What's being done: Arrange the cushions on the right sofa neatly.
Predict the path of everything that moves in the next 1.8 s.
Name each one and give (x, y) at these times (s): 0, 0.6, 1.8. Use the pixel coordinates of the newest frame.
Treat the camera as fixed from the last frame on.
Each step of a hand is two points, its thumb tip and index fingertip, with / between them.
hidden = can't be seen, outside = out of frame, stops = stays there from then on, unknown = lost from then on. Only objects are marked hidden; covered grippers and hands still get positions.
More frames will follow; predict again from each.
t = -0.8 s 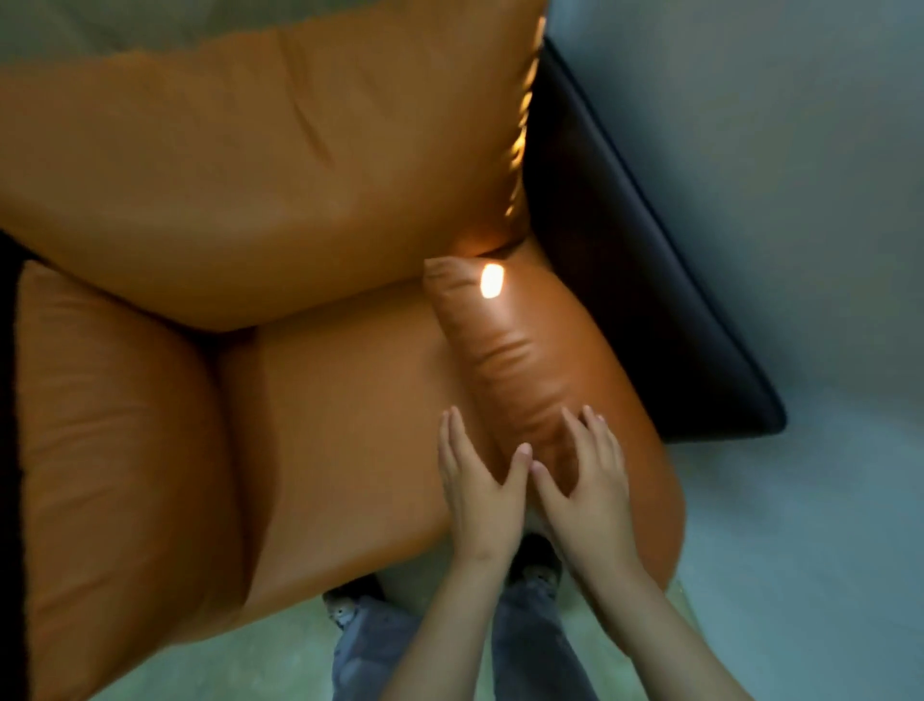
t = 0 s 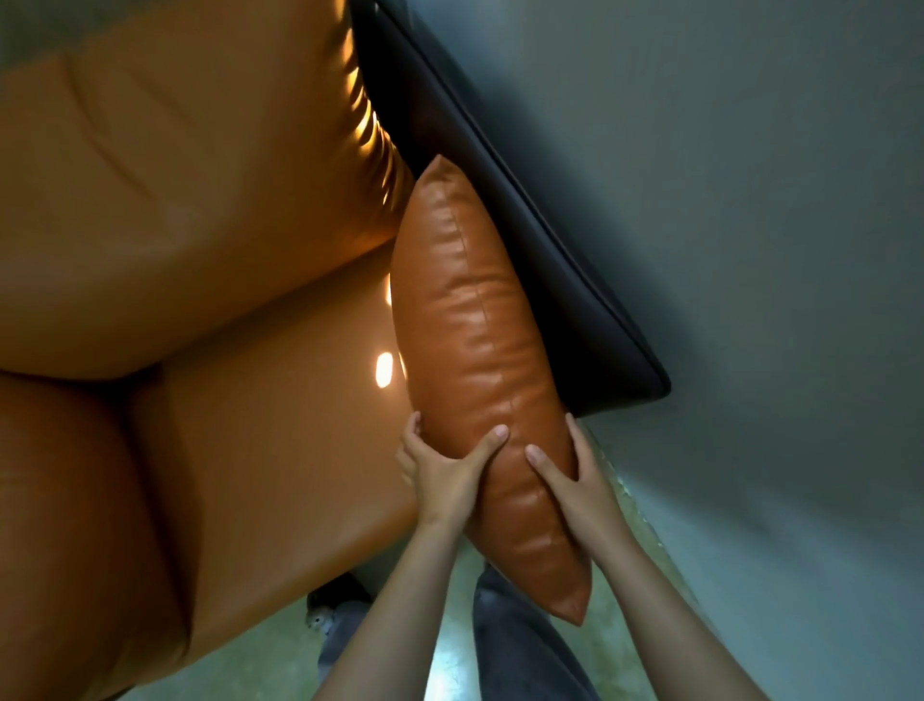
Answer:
orange leather cushion: (484, 376) (454, 286) (448, 308)
left hand: (509, 429)/(425, 410) (460, 308)/(424, 341) (446, 410)/(387, 393)
right hand: (521, 448)/(564, 407) (513, 346)/(567, 342) (454, 417)/(479, 355)

